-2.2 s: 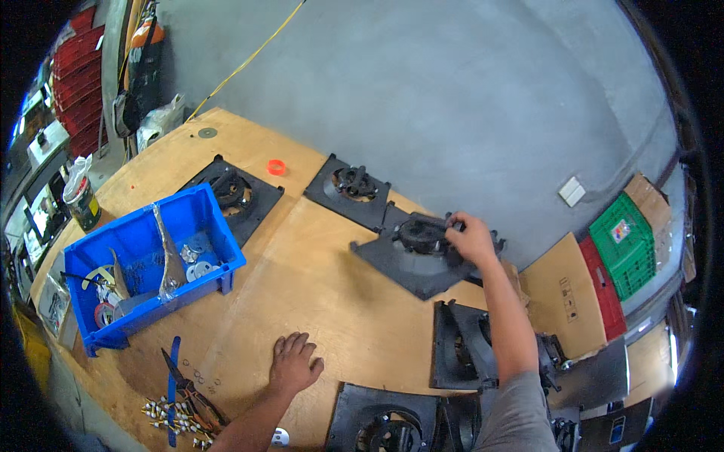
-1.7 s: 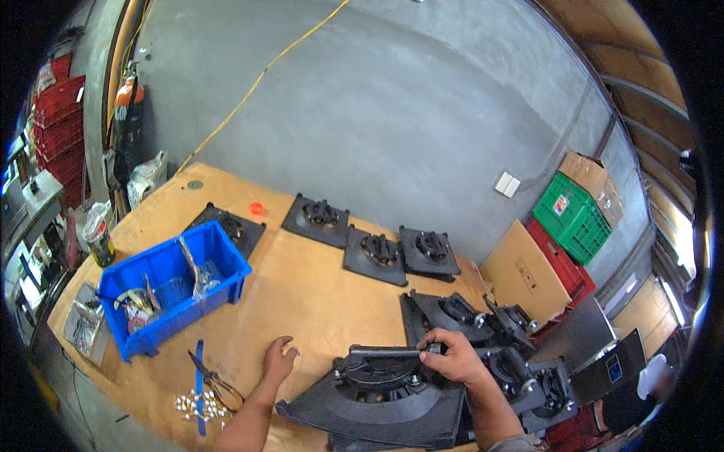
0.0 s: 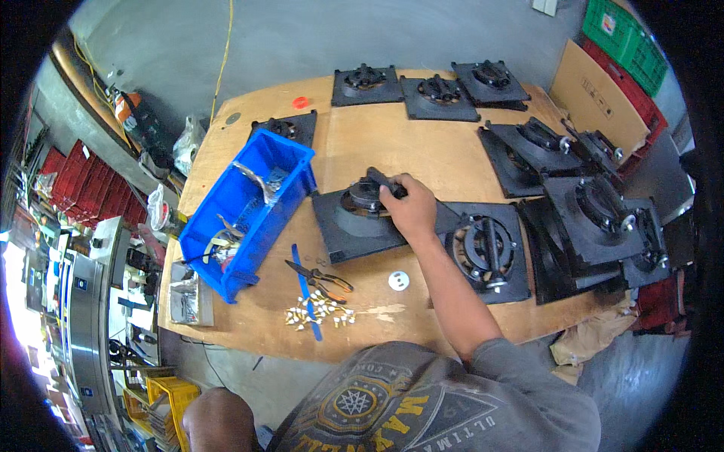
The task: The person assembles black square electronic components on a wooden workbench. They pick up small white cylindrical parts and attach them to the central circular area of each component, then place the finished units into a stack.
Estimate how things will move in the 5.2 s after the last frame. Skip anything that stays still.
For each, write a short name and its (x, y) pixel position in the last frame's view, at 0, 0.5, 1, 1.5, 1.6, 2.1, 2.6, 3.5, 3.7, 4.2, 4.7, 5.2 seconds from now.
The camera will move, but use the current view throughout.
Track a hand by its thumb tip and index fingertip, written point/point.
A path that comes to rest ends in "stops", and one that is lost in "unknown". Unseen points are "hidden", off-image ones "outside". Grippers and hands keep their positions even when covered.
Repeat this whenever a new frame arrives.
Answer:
black square gas burner plate: (364, 215) (386, 197) (371, 194) (376, 212) (378, 217) (379, 223) stops
round silver metal disc: (398, 280) (398, 280) (398, 280) (398, 280) (398, 280) (398, 280) (400, 280) (379, 250) (379, 249) (387, 249) stops
right hand: (384, 190)/(395, 182) (389, 198)/(401, 192) (360, 209)/(379, 182) (366, 230)/(375, 218) (365, 237)/(374, 224) (387, 257)/(403, 237) (393, 287)/(412, 269) (380, 259)/(388, 240) (383, 258)/(388, 239) (393, 263)/(407, 237) (360, 325)/(361, 314) (353, 319)/(348, 308)

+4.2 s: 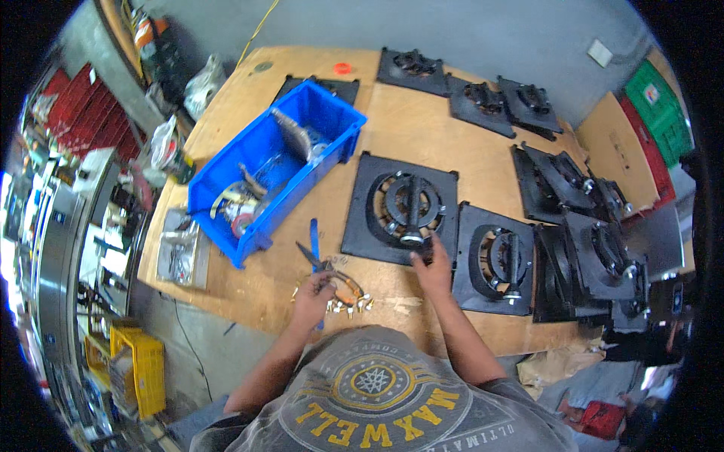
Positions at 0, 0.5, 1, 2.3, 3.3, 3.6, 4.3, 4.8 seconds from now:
round silver metal disc: (412, 240) (412, 240) (412, 240) hidden (408, 231) (399, 231) stops
small brass nozzle with white tape: hidden (361, 304) (367, 302) (400, 247) (405, 242) (403, 240) (410, 241) (404, 242)
left hand: (333, 286)/(333, 279) (343, 308)/(339, 300) (359, 307)/(361, 293) (390, 236)/(413, 236) (400, 236)/(414, 236) (407, 232)/(413, 234) stops
right hand: (415, 255)/(432, 231) (368, 313)/(370, 302) (375, 309)/(368, 296) (396, 252)/(400, 246) (404, 242)/(407, 239) (403, 242)/(408, 240) (413, 241)/(401, 247) (401, 242)/(402, 249)

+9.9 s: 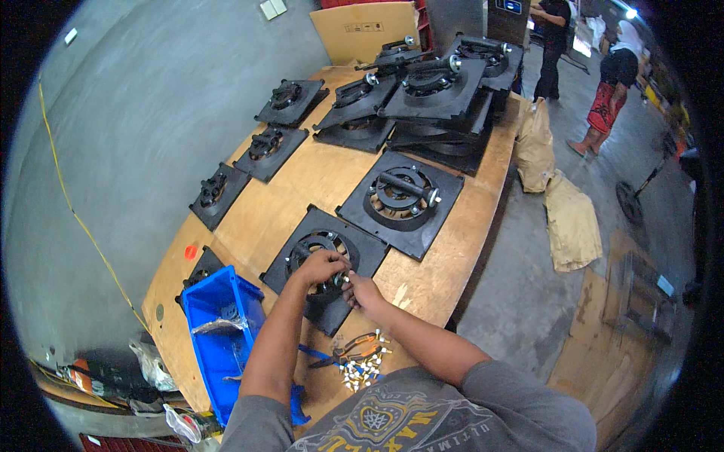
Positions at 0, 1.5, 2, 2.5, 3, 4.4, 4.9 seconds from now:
left hand: (344, 268)/(347, 266) (336, 267)/(340, 267) (336, 266)/(340, 266) (341, 266)/(344, 265) (345, 265)/(347, 265) (322, 281)/(319, 274) (325, 371)/(325, 367)

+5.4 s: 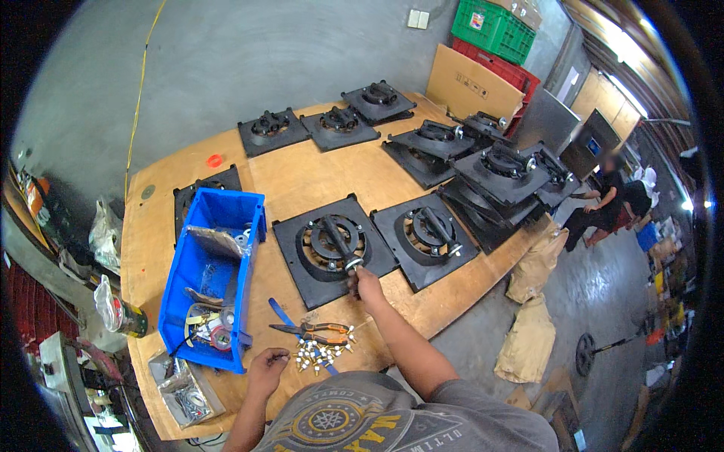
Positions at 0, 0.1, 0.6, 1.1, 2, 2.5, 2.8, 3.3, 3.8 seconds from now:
black square gas burner plate: (334, 247) (334, 247) (334, 247) (330, 247) (432, 113) (453, 123) (450, 137) (441, 138) (450, 129)
round silver metal disc: (353, 264) (353, 264) (353, 264) (353, 264) (487, 102) (483, 109) (478, 126) stops
small brass nozzle with white tape: (355, 269) (355, 269) (349, 270) (353, 271) (478, 112) (482, 116) (477, 132) hidden hidden
left hand: (285, 360)/(285, 356) (283, 358)/(283, 353) (287, 359)/(286, 353) (275, 367)/(273, 360) (317, 407)/(310, 404) (325, 421)/(322, 418) (334, 424)/(331, 421) (360, 428)/(362, 428) (328, 390)/(319, 392)
right hand: (356, 266)/(351, 275) (352, 268)/(353, 275) (352, 267)/(344, 275) (334, 244)/(345, 234) (444, 95)/(433, 82) (462, 110)/(454, 103) (458, 124)/(450, 115) (457, 127)/(455, 120) (452, 104)/(443, 94)

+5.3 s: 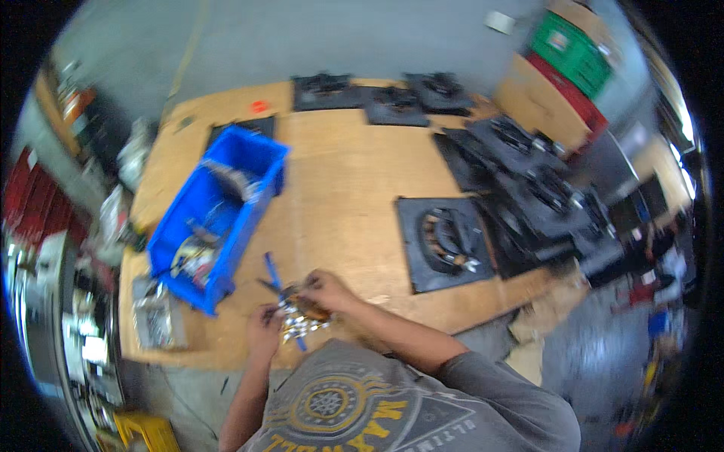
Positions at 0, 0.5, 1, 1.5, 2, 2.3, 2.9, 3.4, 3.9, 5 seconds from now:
black square gas burner plate: (243, 130) (243, 130) (243, 130) (243, 130) (243, 130) (243, 135) (235, 133) (251, 66) (342, 81) (375, 318)
small brass nozzle with white tape: hidden (332, 282) (343, 269) (359, 254) (338, 228) stops
left hand: (281, 310)/(278, 308) (298, 283)/(300, 282) (335, 271)/(338, 271) (268, 145)/(263, 138) (233, 155)/(227, 152) (238, 151)/(232, 151) (227, 128)/(225, 131) (237, 71)/(240, 54) (275, 120)/(303, 93) (329, 321)/(319, 311)
right hand: (302, 292)/(307, 284) (315, 287)/(319, 276) (343, 277)/(346, 268) (361, 259)/(364, 260) (342, 240)/(345, 241) (342, 239)/(345, 239) (340, 240)/(345, 240) (338, 234)/(341, 234) (376, 292)/(372, 290) (403, 280)/(398, 283)

